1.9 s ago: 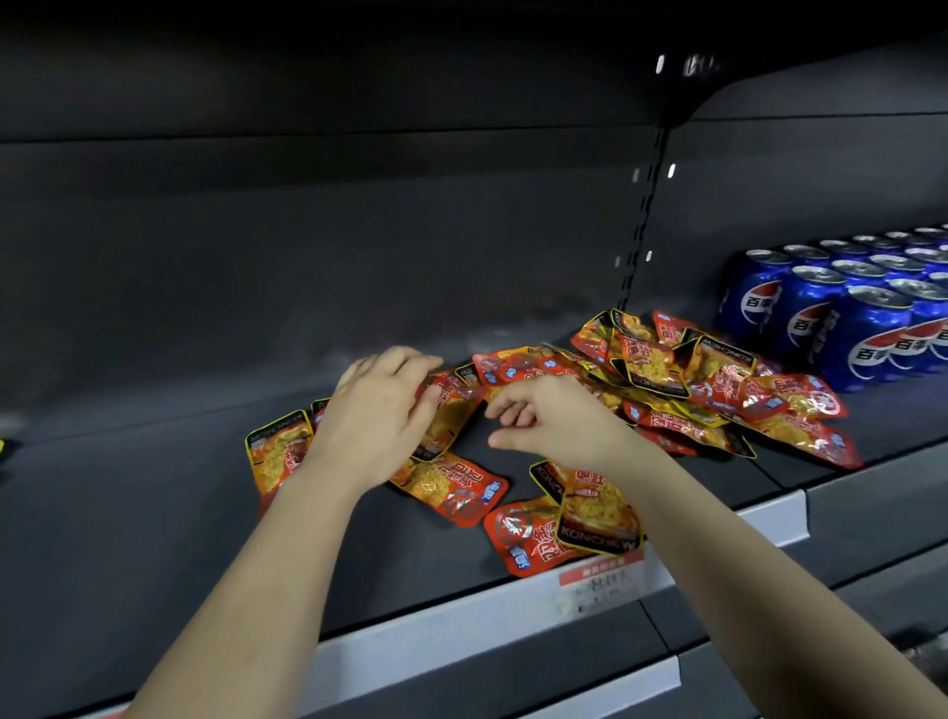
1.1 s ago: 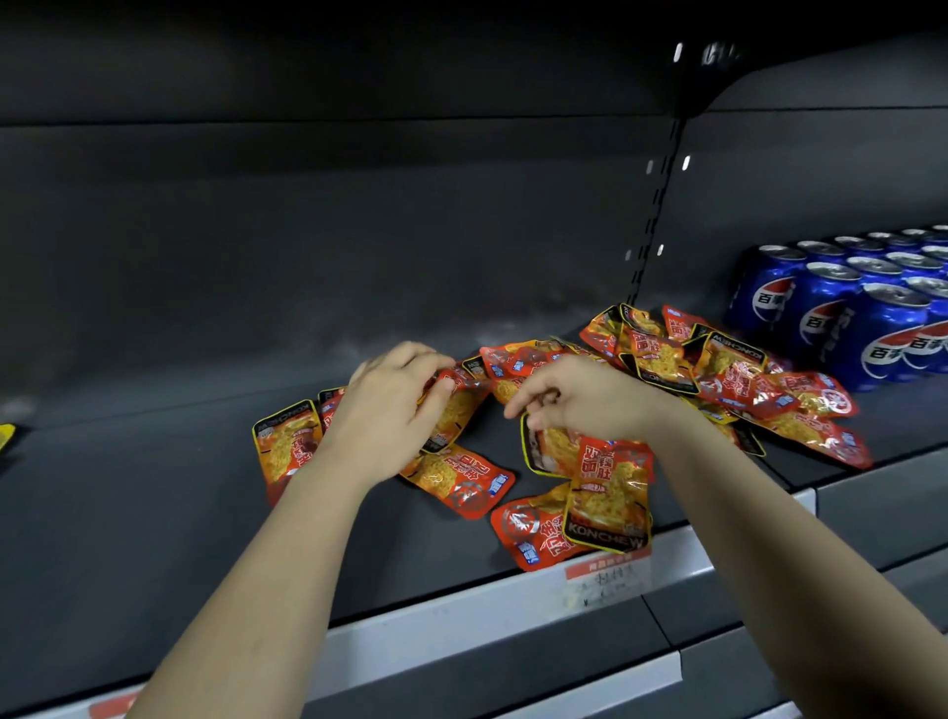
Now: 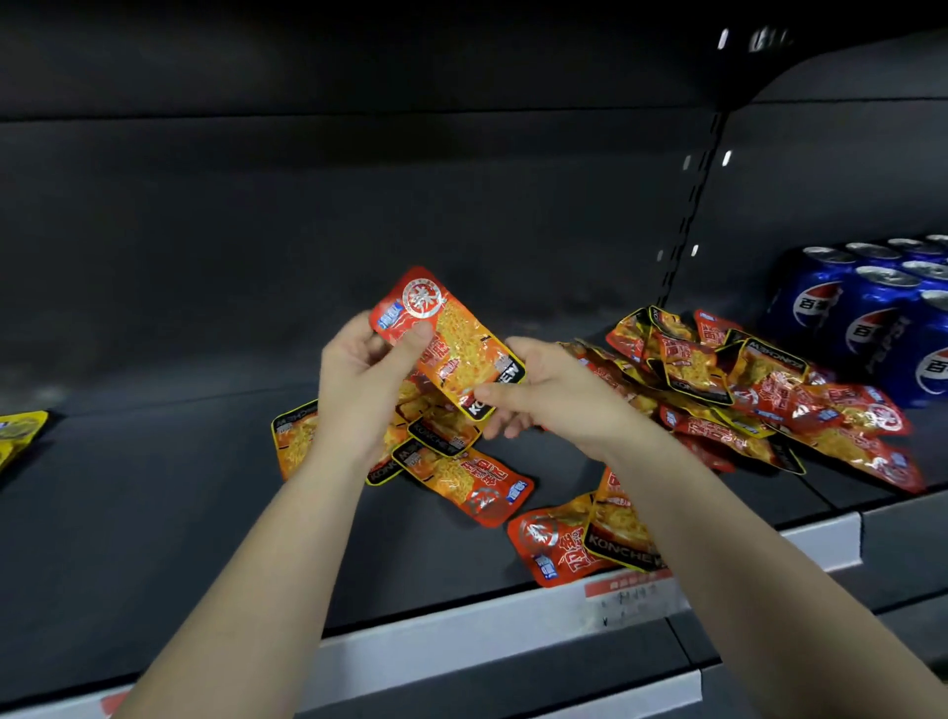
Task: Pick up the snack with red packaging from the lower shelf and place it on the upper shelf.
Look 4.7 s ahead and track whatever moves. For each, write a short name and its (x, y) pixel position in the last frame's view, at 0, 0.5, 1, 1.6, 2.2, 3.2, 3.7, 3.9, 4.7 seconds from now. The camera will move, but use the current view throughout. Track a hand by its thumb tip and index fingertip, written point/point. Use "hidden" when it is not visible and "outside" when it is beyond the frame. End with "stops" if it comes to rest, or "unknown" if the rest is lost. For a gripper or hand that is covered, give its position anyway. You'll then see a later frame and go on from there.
red snack packet: (447, 344) (426, 355) (423, 347) (385, 335) (87, 362) outside outside outside outside
red snack packet: (467, 479) (467, 479) (475, 466) (463, 387) (145, 406) outside outside outside outside
left hand: (433, 331)/(422, 317) (423, 350)/(404, 318) (405, 345)/(401, 309) (371, 324)/(368, 285) (109, 356)/(111, 317) (46, 389)/(42, 346) (45, 389)/(33, 348) (45, 387)/(35, 349) (86, 398)/(96, 382)
right hand: (471, 394)/(471, 376) (463, 476)/(484, 442) (487, 489)/(480, 436) (485, 355)/(479, 343) (271, 389)/(263, 349) (191, 410)/(212, 379) (189, 411)/(211, 386) (195, 390)/(214, 382) (118, 392)/(131, 372)

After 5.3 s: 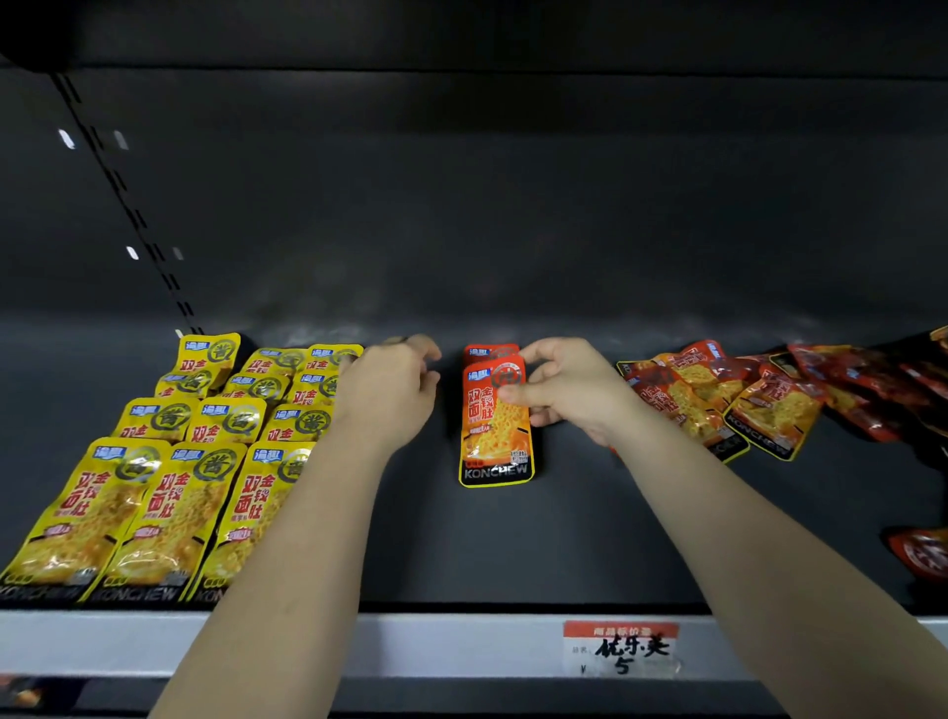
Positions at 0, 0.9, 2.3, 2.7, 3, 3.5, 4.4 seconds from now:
red snack packet: hidden hidden (632, 411) (578, 341) (557, 328) (510, 331) (520, 324)
red snack packet: (687, 409) (687, 409) (687, 409) (687, 409) (687, 409) (687, 409) (642, 367)
left hand: (429, 367)/(434, 351) (429, 370)/(438, 352) (556, 367)/(551, 351) (579, 388)/(550, 343) (544, 324)/(546, 329) (504, 332)/(484, 326) (498, 318)/(492, 293)
right hand: (495, 396)/(506, 372) (491, 407)/(511, 373) (620, 376)/(619, 349) (614, 336)/(625, 322) (555, 377)/(559, 347) (652, 364)/(652, 355) (629, 352)/(630, 328)

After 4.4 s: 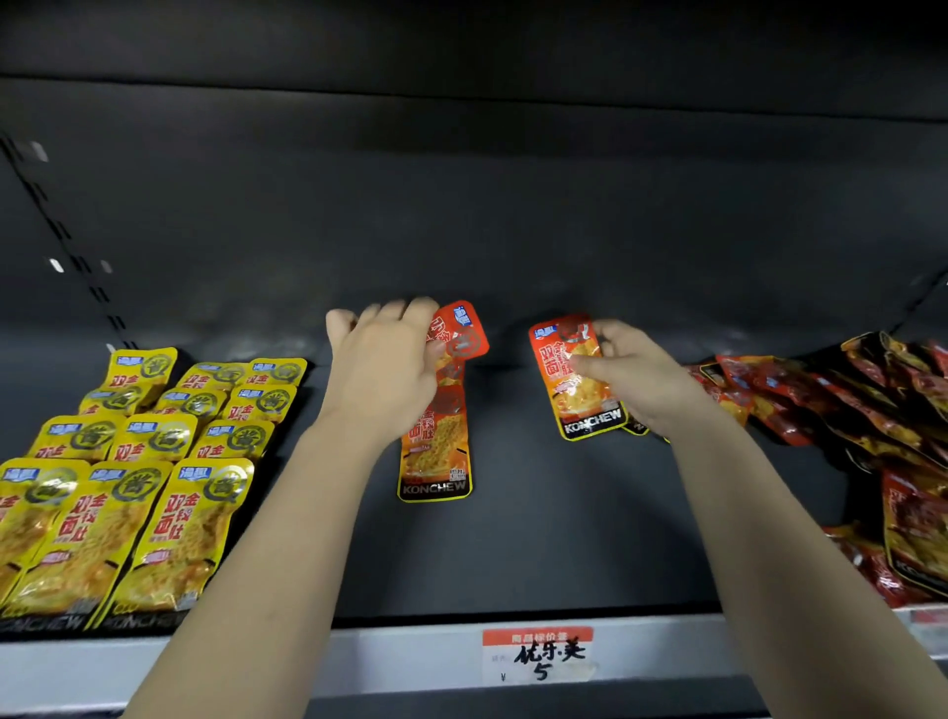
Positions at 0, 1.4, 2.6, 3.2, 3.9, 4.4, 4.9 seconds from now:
red snack packet: (452, 338) (420, 349) (507, 425) (501, 441) (501, 444) (479, 436) (479, 436)
red snack packet: (578, 378) (494, 405) hidden (488, 376) stops
left hand: (431, 332)/(427, 307) (404, 342)/(398, 318) (420, 375)/(418, 366) (421, 375)/(421, 367) (449, 378)/(452, 360) (615, 373)/(617, 350) (850, 393)/(846, 369)
right hand: (564, 364)/(567, 340) (495, 375)/(509, 347) (507, 414)/(506, 403) (499, 429)/(513, 409) (507, 393)/(522, 391) (654, 389)/(662, 380) (902, 409)/(893, 400)

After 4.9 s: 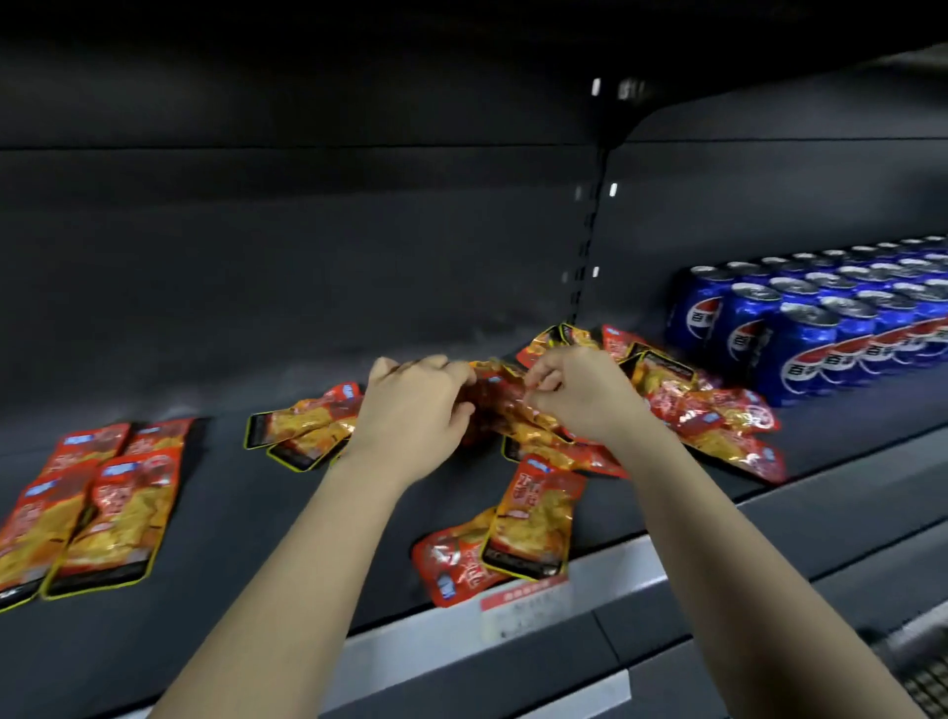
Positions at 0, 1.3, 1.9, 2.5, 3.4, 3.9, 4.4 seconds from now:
yellow snack packet: hidden (534, 342) (527, 376) (493, 370) (478, 368) (346, 364) outside
yellow snack packet: hidden hidden hidden hidden (629, 386) (450, 343) outside
left hand: (469, 393)/(474, 370) (462, 364)/(470, 353) (528, 386)/(522, 365) (493, 386)/(476, 361) (481, 365)/(461, 344) (363, 338)/(365, 339) (3, 416)/(9, 406)
right hand: (529, 397)/(525, 390) (586, 310)/(573, 317) (540, 348)/(551, 334) (625, 422)/(623, 416) (630, 345)/(625, 361) (466, 361)/(498, 330) (177, 373)/(154, 322)

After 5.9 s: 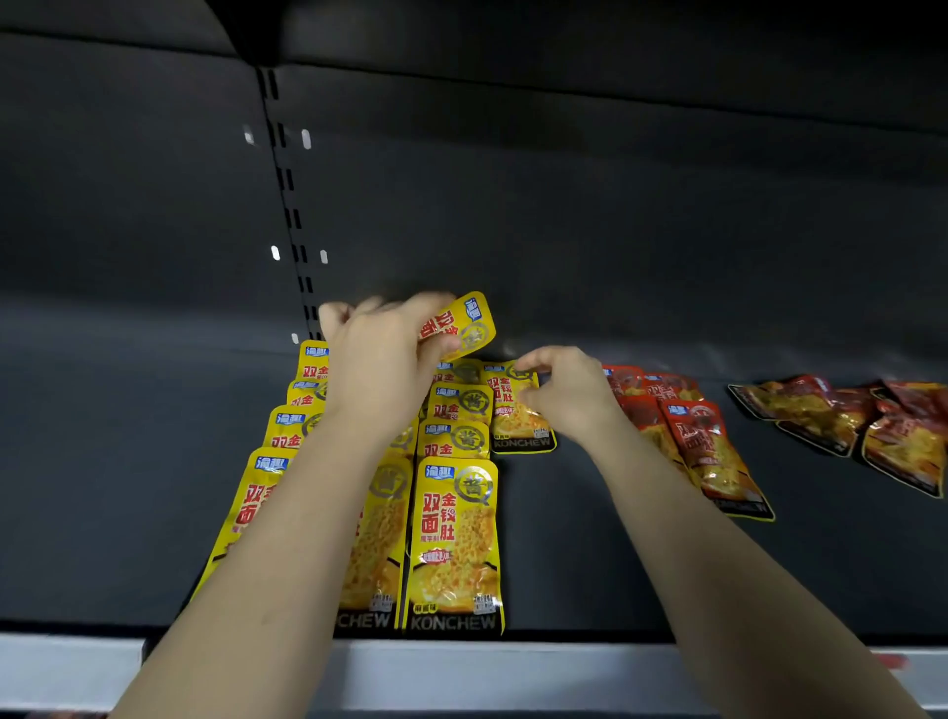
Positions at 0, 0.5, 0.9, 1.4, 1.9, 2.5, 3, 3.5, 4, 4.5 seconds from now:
yellow snack packet: (449, 329) (459, 330) (485, 356) (537, 374) (538, 438) (528, 443) stops
yellow snack packet: (517, 406) (516, 407) (513, 377) stops
left hand: (457, 325)/(444, 289) (468, 323)/(451, 286) (485, 331)/(484, 320) (462, 350)/(466, 341) (448, 360)/(453, 344) (451, 359)/(455, 343) (453, 359)/(457, 345) (454, 361)/(456, 347) (523, 373)/(531, 353) (842, 413)/(837, 399)
right hand: (529, 391)/(516, 364) (523, 384)/(523, 359) (497, 349)/(492, 328) (547, 347)/(559, 315) (532, 411)/(536, 383) (529, 415)/(535, 392) (519, 420)/(536, 383) (517, 419)/(537, 382) (555, 385)/(558, 368) (844, 420)/(839, 410)

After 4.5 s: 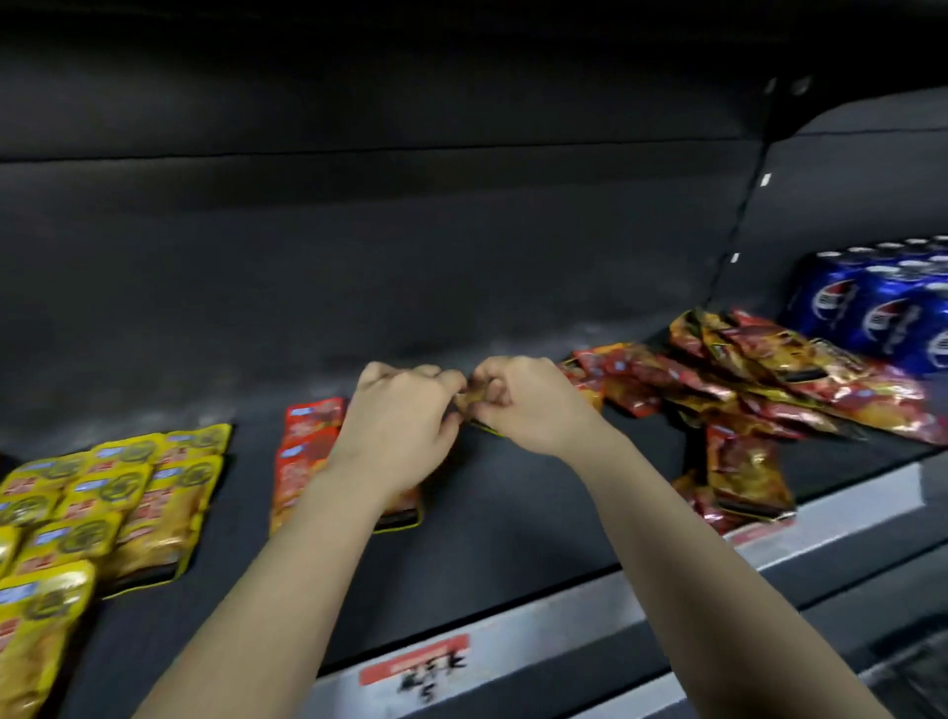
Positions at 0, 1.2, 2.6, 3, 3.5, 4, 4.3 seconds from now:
red snack packet: hidden (745, 348) (738, 347) (736, 359) (736, 359) (704, 354) (701, 357)
left hand: (456, 405)/(458, 391) (687, 357)/(683, 341) (673, 332)/(666, 308) (665, 326)/(660, 305) (659, 328)/(653, 306) stops
right hand: (473, 408)/(474, 399) (730, 391)/(720, 371) (750, 315)/(738, 308) (754, 349)/(737, 346) (725, 358)/(727, 340) (728, 366)/(721, 345) (752, 372)/(739, 348)

